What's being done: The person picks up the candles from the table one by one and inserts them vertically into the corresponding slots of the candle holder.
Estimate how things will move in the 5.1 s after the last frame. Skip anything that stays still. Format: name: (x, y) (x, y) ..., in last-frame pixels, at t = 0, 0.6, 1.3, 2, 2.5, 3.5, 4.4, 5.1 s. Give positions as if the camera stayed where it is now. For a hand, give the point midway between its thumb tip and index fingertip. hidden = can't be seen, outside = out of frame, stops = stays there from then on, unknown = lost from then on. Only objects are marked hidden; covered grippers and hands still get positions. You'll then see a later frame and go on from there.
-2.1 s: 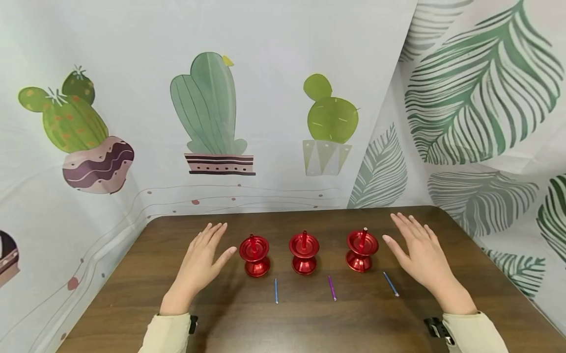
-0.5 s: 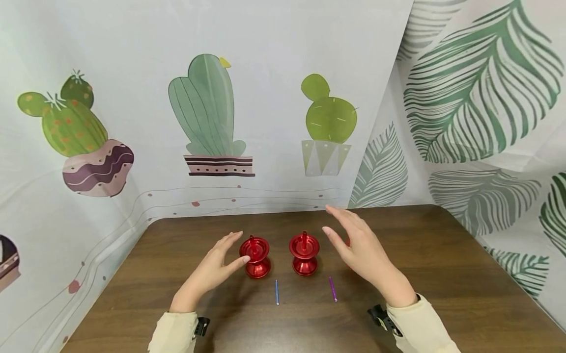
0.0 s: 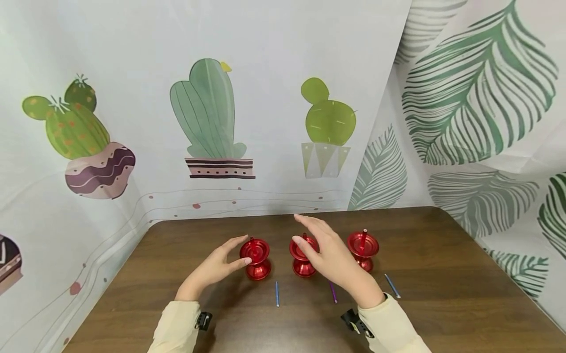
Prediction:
thin blue candle: (277, 293) (277, 293) (277, 293) (277, 293) (277, 293) (269, 293) (263, 250) (252, 227)
right hand: (295, 231) (272, 246) (269, 263) (270, 282) (274, 296) (278, 293) (266, 256) (252, 229)

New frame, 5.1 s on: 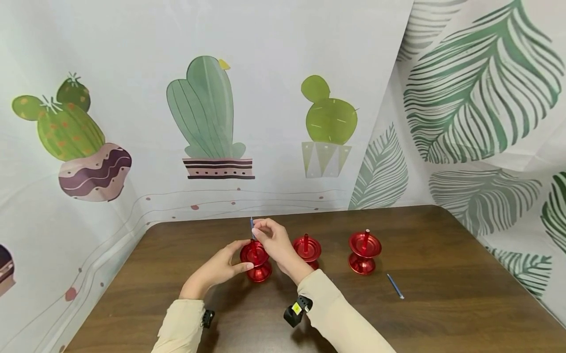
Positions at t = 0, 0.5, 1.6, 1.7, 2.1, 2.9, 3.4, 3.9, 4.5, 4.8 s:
left hand: (252, 254) (252, 254) (252, 255) (252, 255) (252, 252) (256, 249) (279, 244) (296, 245) (304, 249) (305, 250)
right hand: (253, 231) (252, 236) (249, 238) (249, 237) (248, 238) (271, 234) (296, 233) (316, 242) (325, 260) (327, 268)

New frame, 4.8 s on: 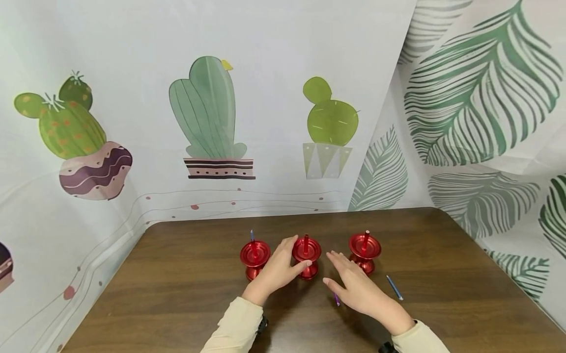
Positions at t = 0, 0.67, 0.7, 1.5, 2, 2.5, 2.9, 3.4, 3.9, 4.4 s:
thin purple candle: (337, 298) (337, 298) (337, 298) (330, 295) (327, 293) (326, 282) (323, 264) (317, 233) (307, 226) (306, 228)
right hand: (327, 269) (333, 285) (333, 285) (336, 294) (338, 294) (335, 286) (329, 270) (320, 240) (310, 230) (309, 235)

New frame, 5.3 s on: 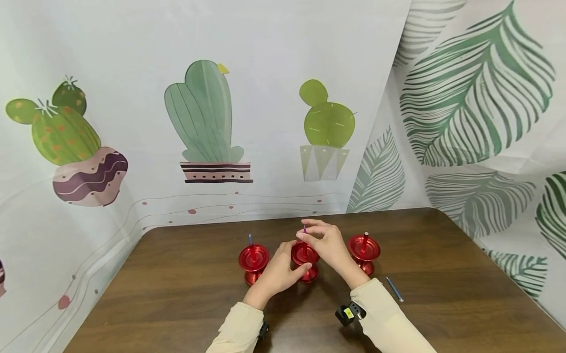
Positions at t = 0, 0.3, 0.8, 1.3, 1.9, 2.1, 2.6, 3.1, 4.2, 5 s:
left hand: (305, 255) (305, 255) (304, 253) (308, 253) (334, 253) (344, 252) (360, 245) (363, 246) stops
right hand: (300, 235) (299, 237) (302, 237) (316, 245) (349, 246) (364, 245) (385, 249) (389, 258) (392, 284) (395, 290)

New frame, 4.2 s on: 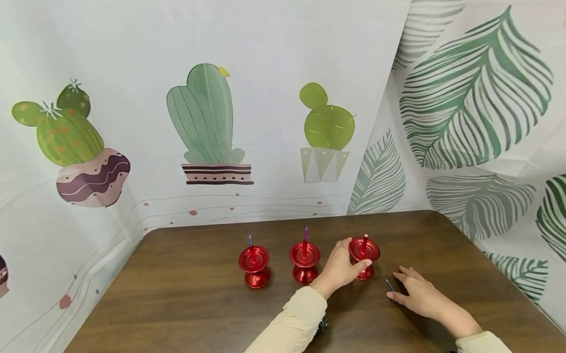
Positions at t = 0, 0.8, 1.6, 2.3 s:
thin blue candle: (392, 288) (387, 290) (388, 241) (369, 223)
right hand: (392, 286) (395, 292) (393, 245) (369, 225)

